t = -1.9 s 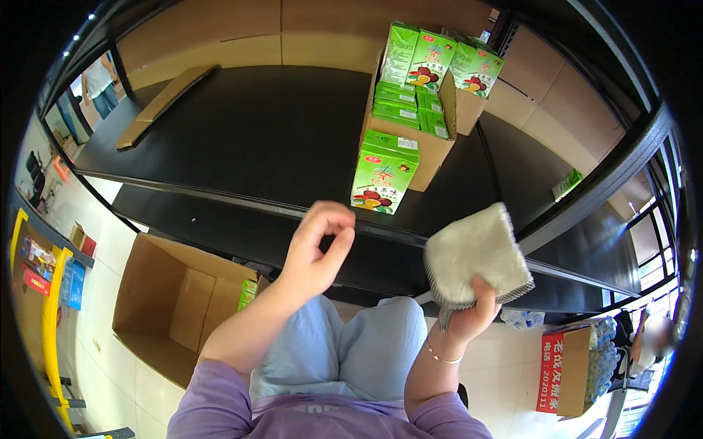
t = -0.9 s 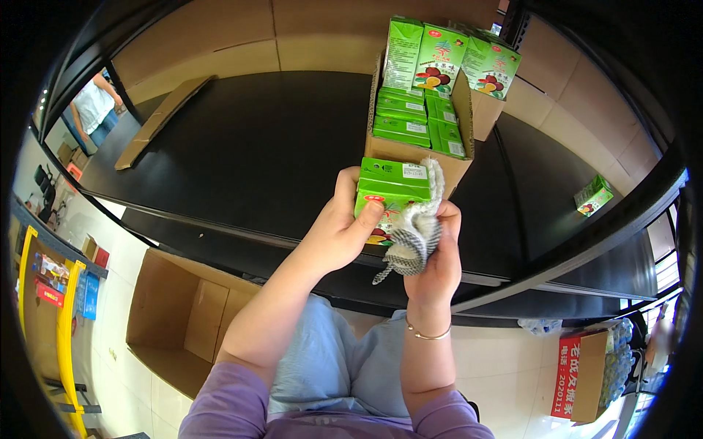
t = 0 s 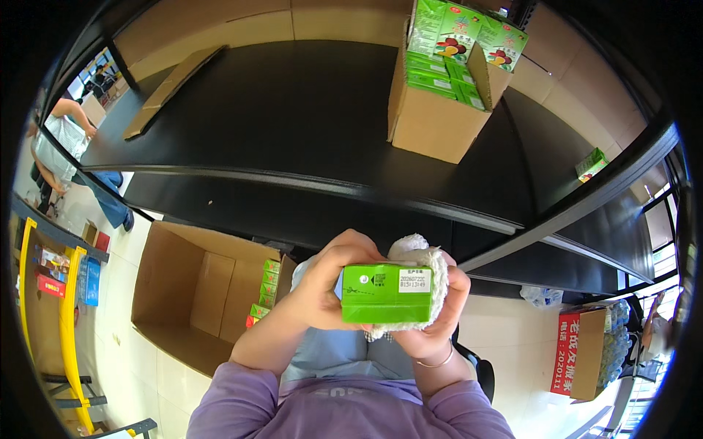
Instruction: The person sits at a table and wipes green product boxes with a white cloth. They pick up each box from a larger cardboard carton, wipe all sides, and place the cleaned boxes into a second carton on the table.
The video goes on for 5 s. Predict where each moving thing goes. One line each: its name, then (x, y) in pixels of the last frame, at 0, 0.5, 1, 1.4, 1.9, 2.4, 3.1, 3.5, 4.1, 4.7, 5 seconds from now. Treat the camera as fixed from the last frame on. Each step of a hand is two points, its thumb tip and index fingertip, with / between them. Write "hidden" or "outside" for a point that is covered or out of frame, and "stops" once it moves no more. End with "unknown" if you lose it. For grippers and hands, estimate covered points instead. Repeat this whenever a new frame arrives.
green juice box: (387, 294) (361, 301) (365, 307) (365, 308) (365, 309) (368, 296) (354, 262) (351, 267) (362, 293) stops
white cloth: (426, 274) (405, 309) (432, 304) (380, 306) (413, 295) (415, 286) (376, 307) (379, 315) (408, 284) (417, 279) (397, 295)
left hand: (375, 332)/(372, 261) (351, 353)/(369, 258) (364, 349)/(384, 264) (369, 323)/(379, 254) (370, 333)/(384, 258) (378, 360)/(388, 256) (287, 233)/(369, 225) (287, 225)/(369, 221) (363, 291)/(380, 247) (355, 255)/(378, 246) (345, 251)/(375, 247)
right hand: (379, 321)/(440, 271) (366, 332)/(405, 292) (422, 326)/(447, 296) (368, 343)/(350, 321) (414, 313)/(412, 311) (414, 301)/(424, 273) (366, 331)/(343, 328) (368, 339)/(351, 342) (410, 302)/(401, 292) (418, 294)/(423, 277) (387, 312)/(385, 307)

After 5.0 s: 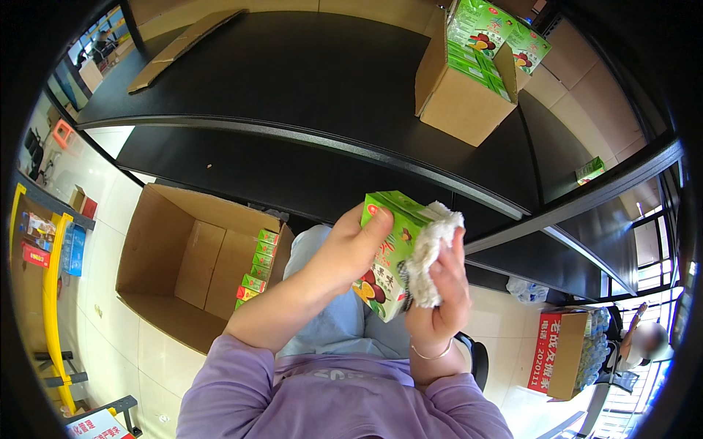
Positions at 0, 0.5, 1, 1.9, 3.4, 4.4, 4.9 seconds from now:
green juice box: (390, 252) (375, 231) (388, 228) (384, 254) (381, 236) (391, 249) (385, 239)
white cloth: (431, 255) (391, 290) (395, 283) (431, 252) (398, 282) (427, 265) (395, 278)
left hand: (384, 206)/(405, 209) (318, 170)/(383, 186) (356, 180)/(390, 190) (382, 211)/(411, 215) (326, 168)/(415, 193) (398, 224)/(405, 210) (355, 190)/(403, 206)
right hand: (417, 273)/(421, 264) (384, 315)/(378, 313) (388, 306)/(383, 301) (420, 269)/(429, 262) (393, 304)/(390, 298) (425, 277)/(434, 271) (403, 295)/(389, 285)

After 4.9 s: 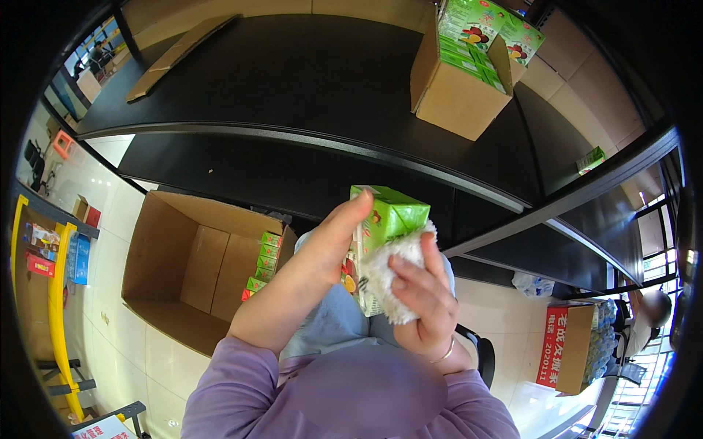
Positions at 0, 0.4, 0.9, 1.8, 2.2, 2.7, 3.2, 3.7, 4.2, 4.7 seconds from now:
green juice box: (384, 236) (372, 233) (371, 236) (364, 245) (394, 268) (412, 257) stops
white cloth: (395, 274) (388, 289) (406, 283) (404, 291) (419, 299) (437, 281) (440, 279) (438, 279) (431, 283) (433, 283)
left hand: (352, 188)/(401, 203) (327, 167)/(385, 203) (329, 173)/(389, 208) (308, 175)/(391, 201) (346, 202)/(432, 213) (394, 215)/(410, 206) (409, 267)/(411, 202) (410, 268)/(410, 204) (416, 276)/(410, 205) (419, 279)/(408, 205)
right hand: (404, 292)/(389, 281) (367, 321)/(356, 321) (363, 310)/(354, 314) (409, 308)/(406, 293) (389, 318)/(404, 250) (407, 295)/(429, 233) (416, 288)/(433, 235) (413, 286)/(431, 238) (405, 291)/(428, 239) (407, 290)/(429, 239)

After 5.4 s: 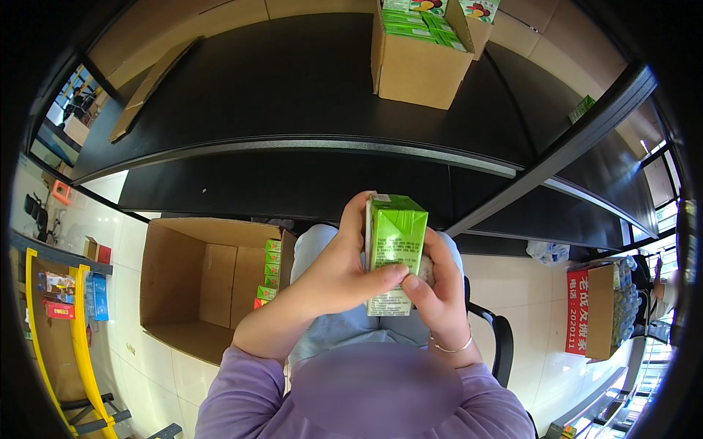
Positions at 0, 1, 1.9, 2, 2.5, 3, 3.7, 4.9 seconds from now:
green juice box: (394, 252) (386, 240) (414, 243) (411, 241) (400, 254) (391, 265) (385, 278) (394, 262)
white cloth: (425, 271) (413, 279) (430, 275) (425, 275) (420, 298) (411, 306) (408, 314) (414, 306)
left hand: (405, 271)/(378, 195) (405, 298)/(388, 191) (404, 282)/(409, 223) (398, 272)/(402, 217) (382, 283)/(398, 222) (387, 299)/(397, 240) (379, 309)/(393, 254) (397, 301)/(400, 240)
right hand: (402, 280)/(412, 225) (371, 298)/(410, 230) (385, 273)/(431, 225) (386, 272)/(427, 226) (415, 281)/(434, 220) (402, 291)/(424, 231) (390, 308)/(410, 244) (396, 293)/(416, 232)

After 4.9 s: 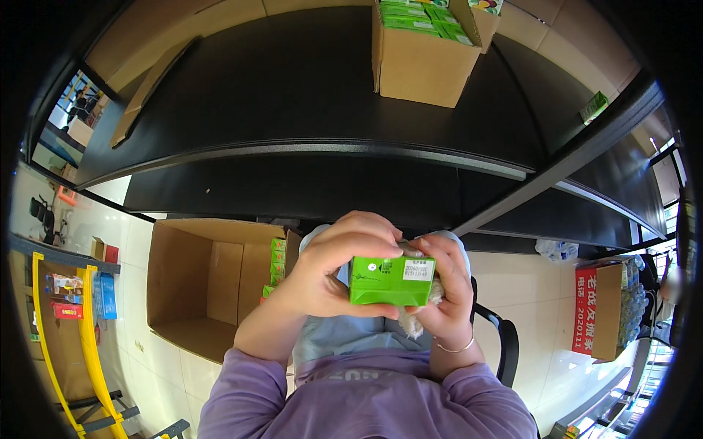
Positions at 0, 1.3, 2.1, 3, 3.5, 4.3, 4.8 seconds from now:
green juice box: (391, 281) (534, 6) outside outside outside outside hidden
white cloth: (415, 317) (543, 100) (472, 18) (474, 46) (490, 91) stops
left hand: (396, 315)/(399, 254) (456, 38)/outside outside (408, 9)/outside (346, 3)/outside (255, 333)/(245, 326) (278, 345)/(276, 347)
right hand: (396, 306)/(418, 242) (537, 61)/(549, 5) outside outside/(462, 11) (510, 49)/(505, 43) (460, 418)/(424, 423) (305, 349)/(287, 356)

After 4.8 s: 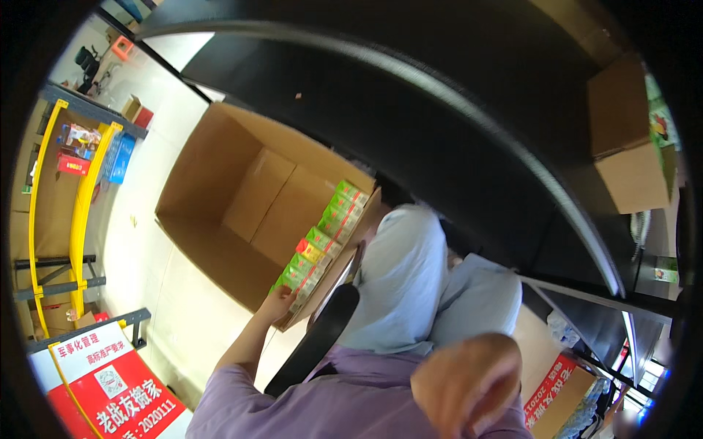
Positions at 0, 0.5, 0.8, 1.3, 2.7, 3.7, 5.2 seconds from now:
green juice box: (322, 241) (322, 241) (322, 241) (323, 238) (364, 200) (549, 325) (633, 196)
left hand: (296, 294)/(290, 294) (303, 262)/(297, 257) (314, 241)/(304, 232) (325, 236)/(314, 244) (353, 230)/(355, 210) (511, 308)/(540, 277) (589, 244)/(597, 228)
right hand: (474, 421)/(452, 426) (321, 243)/(322, 238) (334, 248)/(335, 244) (337, 250)/(341, 236) (377, 208)/(373, 197) (520, 309)/(557, 282) (649, 240)/(653, 239)

